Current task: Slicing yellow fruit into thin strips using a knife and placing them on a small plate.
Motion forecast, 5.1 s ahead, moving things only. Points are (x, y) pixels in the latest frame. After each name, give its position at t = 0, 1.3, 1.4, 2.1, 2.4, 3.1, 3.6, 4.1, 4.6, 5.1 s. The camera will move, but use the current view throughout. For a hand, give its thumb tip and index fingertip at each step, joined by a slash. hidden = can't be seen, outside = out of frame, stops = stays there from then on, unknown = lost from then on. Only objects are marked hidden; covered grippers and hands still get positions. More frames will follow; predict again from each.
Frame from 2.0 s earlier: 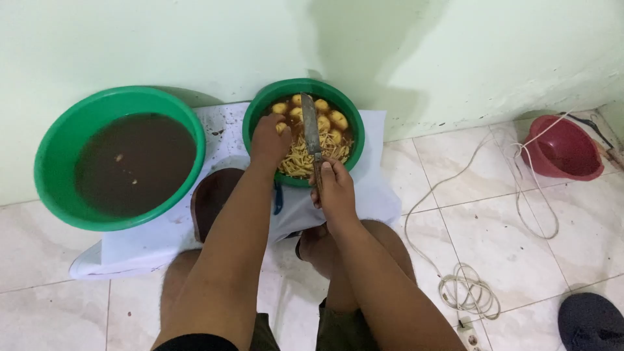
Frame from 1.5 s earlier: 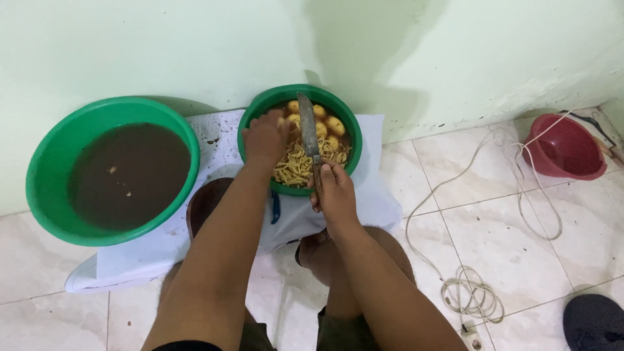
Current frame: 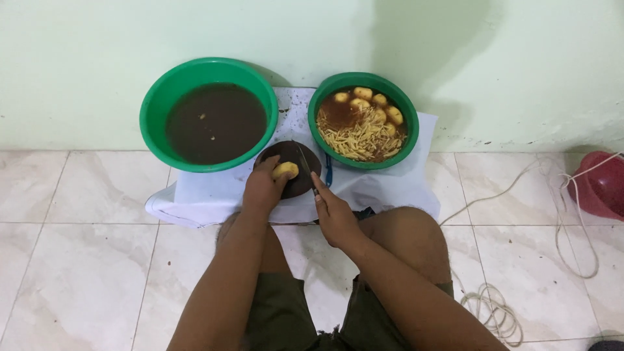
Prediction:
kitchen knife with dark blade: (308, 171) (294, 179) (295, 179) (290, 172) (291, 170) (376, 140) (383, 133) (383, 138) (380, 135) (423, 134)
peeled yellow potato: (286, 171) (275, 165) (276, 164) (300, 155) (300, 155) (322, 147) (330, 125) (330, 125) (330, 125) (336, 133)
peeled yellow potato half: hidden hidden hidden (281, 169) (280, 168) (348, 123) stops
left hand: (290, 175)/(278, 158) (283, 175)/(281, 161) (284, 174)/(279, 161) (283, 176)/(279, 162) (284, 176)/(278, 162) (325, 158)/(316, 144) (306, 171)/(293, 152) (300, 164)/(298, 153) (306, 165)/(298, 152) (326, 134)/(327, 132)
right hand: (323, 195)/(313, 172) (311, 213)/(302, 188) (311, 214)/(302, 189) (303, 200)/(294, 178) (305, 200)/(296, 177) (376, 161)/(382, 149) (384, 153)/(390, 145) (383, 158)/(390, 149) (381, 155)/(385, 144) (424, 151)/(423, 142)

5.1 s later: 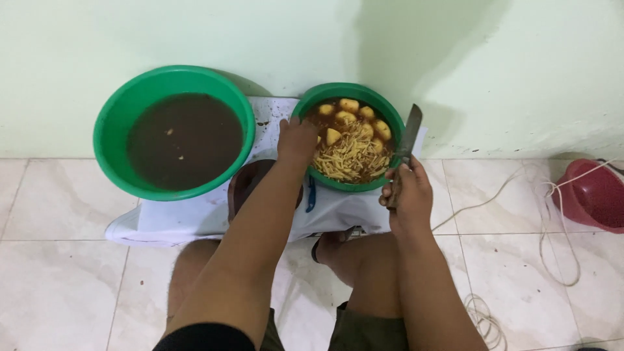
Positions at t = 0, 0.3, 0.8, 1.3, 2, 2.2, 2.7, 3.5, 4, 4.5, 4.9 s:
kitchen knife with dark blade: (407, 146) (401, 140) (336, 157) (280, 195) (277, 192) (274, 196) (276, 197) (274, 191) (274, 196) (271, 193) (270, 187)
peeled yellow potato: (316, 139) (325, 131) (285, 179) (263, 179) stops
left hand: (306, 140)/(307, 137) (324, 134)/(318, 120) (281, 182)/(286, 165) (266, 188)/(260, 170) (261, 189)/(259, 176) stops
right hand: (407, 166)/(407, 154) (401, 160)/(403, 150) (344, 179)/(345, 158) (292, 225)/(287, 199) (295, 232)/(285, 201) (292, 238)/(281, 208) (290, 240)/(282, 210) (288, 228)/(281, 200) (286, 237)/(279, 208) (282, 235)/(277, 204) (281, 224)/(276, 195)

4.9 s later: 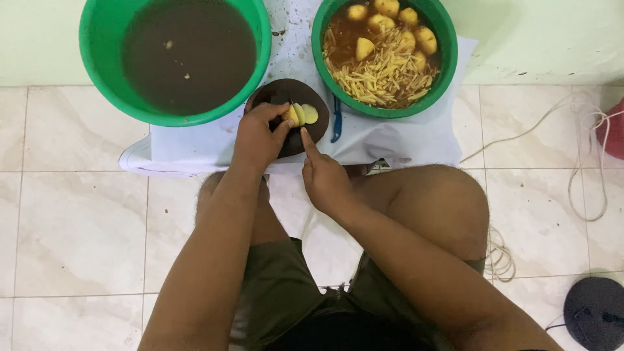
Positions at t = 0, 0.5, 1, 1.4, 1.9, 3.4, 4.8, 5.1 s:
right hand: (311, 163)/(305, 130) (317, 176)/(308, 142) (311, 166)/(304, 132) (315, 172)/(307, 140) (318, 180)/(309, 144) stops

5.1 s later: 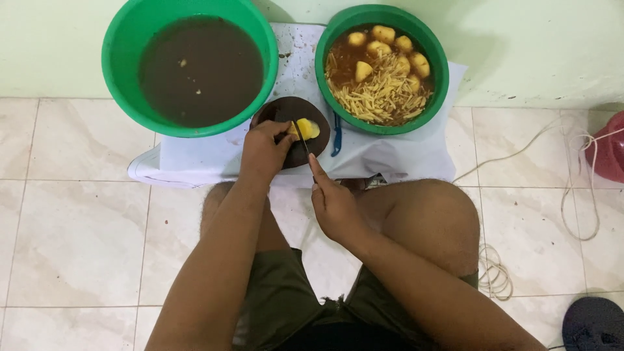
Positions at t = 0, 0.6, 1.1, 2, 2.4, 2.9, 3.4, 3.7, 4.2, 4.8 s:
kitchen knife with dark blade: (303, 142) (297, 133) (303, 138) (297, 129) (298, 138) (301, 140) (295, 130) (292, 126) (299, 140) (300, 140)
right hand: (318, 187)/(310, 156) (311, 176)/(304, 145) (318, 183)/(310, 150) (311, 172)/(305, 142) (312, 182)/(306, 152) (315, 186)/(307, 153) (309, 176)/(302, 145) (305, 169)/(300, 137) (313, 186)/(307, 153) (317, 187)/(308, 155)

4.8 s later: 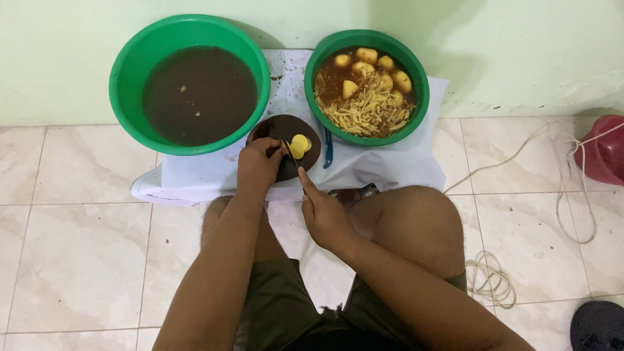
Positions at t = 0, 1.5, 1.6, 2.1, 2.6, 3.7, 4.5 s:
kitchen knife with dark blade: (292, 156) (283, 145) (282, 146) (286, 156) (284, 152) (290, 162) (287, 165)
peeled yellow potato: (284, 146) (281, 148) (280, 149) (280, 152) (275, 155) stops
left hand: (282, 151)/(278, 145) (279, 152)/(276, 146) (279, 151)/(276, 144) (278, 153)/(274, 150) (272, 157)/(267, 151) stops
right hand: (309, 198)/(300, 169) (297, 184)/(291, 155) (296, 185)/(291, 156) (305, 188)/(294, 164) (304, 186)/(293, 162) (307, 200)/(296, 173) (305, 203)/(293, 175)

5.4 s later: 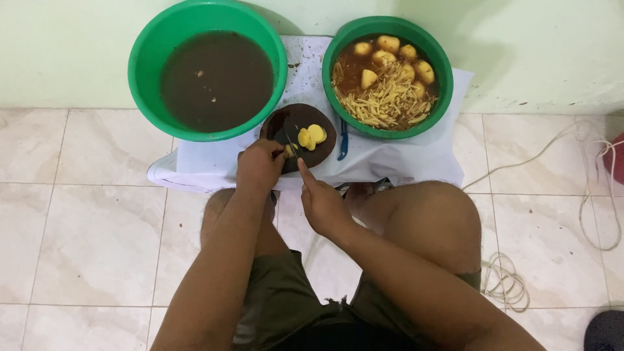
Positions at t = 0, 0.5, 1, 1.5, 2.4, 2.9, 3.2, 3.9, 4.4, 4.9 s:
kitchen knife with dark blade: (293, 148) (291, 146) (292, 159) (289, 150) (294, 146) (289, 146) (291, 147) (290, 143) (289, 152) (303, 167)
peeled yellow potato: (289, 150) (285, 152) (286, 152) (285, 151) (290, 152) hidden hidden hidden (295, 148) (299, 138)
left hand: (281, 155)/(280, 150) (279, 155)/(278, 150) (281, 153)/(278, 147) (278, 153)/(278, 148) (287, 153)/(282, 149) (284, 152)/(283, 148) (285, 150)/(282, 148) (284, 149)/(283, 146) (287, 163)/(292, 156) (303, 143)/(298, 130)

